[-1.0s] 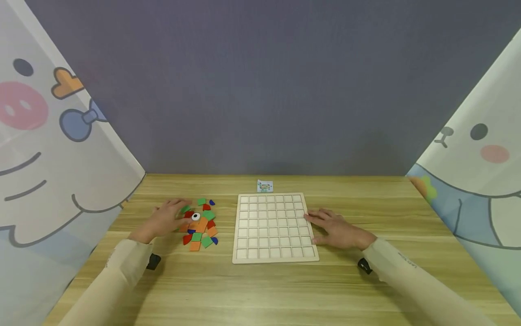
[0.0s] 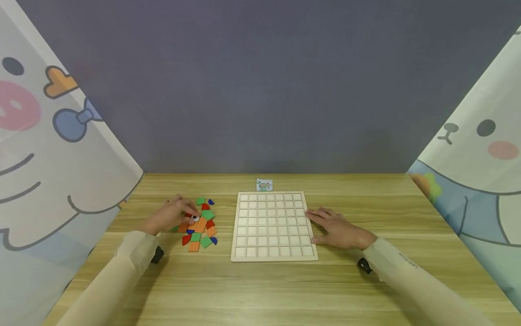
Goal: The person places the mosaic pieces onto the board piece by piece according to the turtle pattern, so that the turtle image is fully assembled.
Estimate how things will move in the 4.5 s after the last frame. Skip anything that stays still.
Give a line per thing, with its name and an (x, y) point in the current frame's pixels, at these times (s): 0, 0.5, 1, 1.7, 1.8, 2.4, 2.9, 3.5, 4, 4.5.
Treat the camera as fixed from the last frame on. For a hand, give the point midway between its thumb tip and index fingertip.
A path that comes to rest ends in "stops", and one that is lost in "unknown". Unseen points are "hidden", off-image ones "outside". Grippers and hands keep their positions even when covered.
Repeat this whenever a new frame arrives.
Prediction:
white round eye piece: (195, 218) (196, 217) (195, 217) (194, 217) (194, 217) (198, 216) (198, 215) (210, 201) (236, 202) (238, 202)
left hand: (192, 224) (194, 223) (192, 223) (191, 221) (190, 220) (193, 221) (196, 221) (207, 207) (236, 208) (243, 209)

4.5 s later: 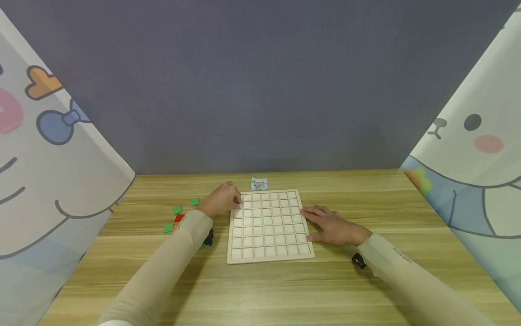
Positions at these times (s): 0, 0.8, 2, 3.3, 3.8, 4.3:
green square tile: (203, 216) (203, 216) (203, 216) (206, 217) (208, 212) (231, 212)
left hand: (238, 209) (237, 209) (183, 223) (201, 224) (204, 217) (227, 217)

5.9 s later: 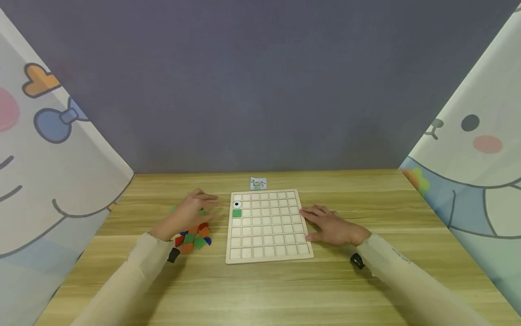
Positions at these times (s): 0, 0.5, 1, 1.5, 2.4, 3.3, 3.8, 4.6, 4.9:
red quarter-circle tile: (178, 216) (178, 216) (178, 216) (178, 216) (179, 216) (182, 217) (184, 217) (199, 206) (221, 206)
left hand: (214, 215) (190, 229) (175, 225) (173, 224) (176, 223) (184, 216) (181, 225) (195, 212) (217, 213)

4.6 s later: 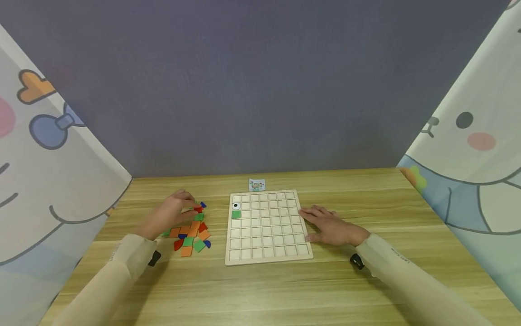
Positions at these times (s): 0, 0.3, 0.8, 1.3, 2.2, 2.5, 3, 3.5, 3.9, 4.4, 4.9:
red quarter-circle tile: (198, 209) (220, 208) (244, 205) stops
left hand: (194, 215) (216, 216) (242, 213) (241, 213) (242, 213) (240, 214) (207, 218) (234, 210) (236, 210) (216, 221) (186, 239)

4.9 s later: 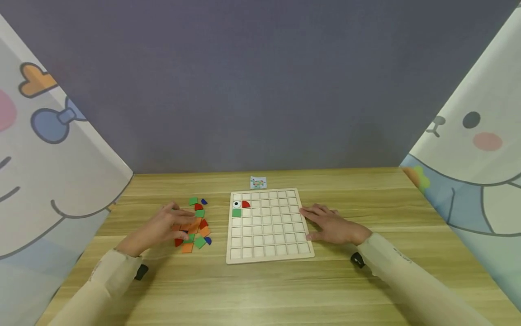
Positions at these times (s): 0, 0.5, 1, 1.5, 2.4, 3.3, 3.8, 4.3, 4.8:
green square tile: (190, 239) (190, 239) (191, 237) (189, 238) (222, 215) (248, 213) stops
left hand: (187, 236) (183, 245) (186, 244) (185, 247) (217, 222) (247, 218) (244, 220) (216, 216) (192, 236)

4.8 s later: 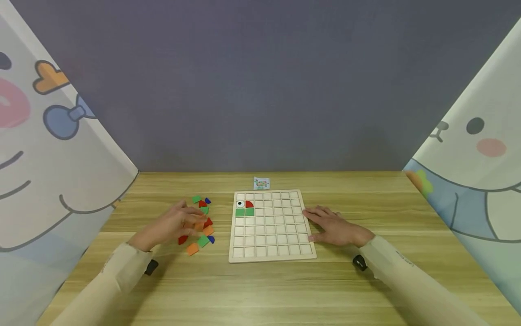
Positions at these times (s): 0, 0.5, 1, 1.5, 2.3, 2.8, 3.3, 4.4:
green square tile: (204, 242) (204, 242) (205, 239) (210, 230) (246, 219) stops
left hand: (196, 234) (198, 248) (201, 247) (206, 239) (244, 227) (247, 228) (246, 221) (221, 216)

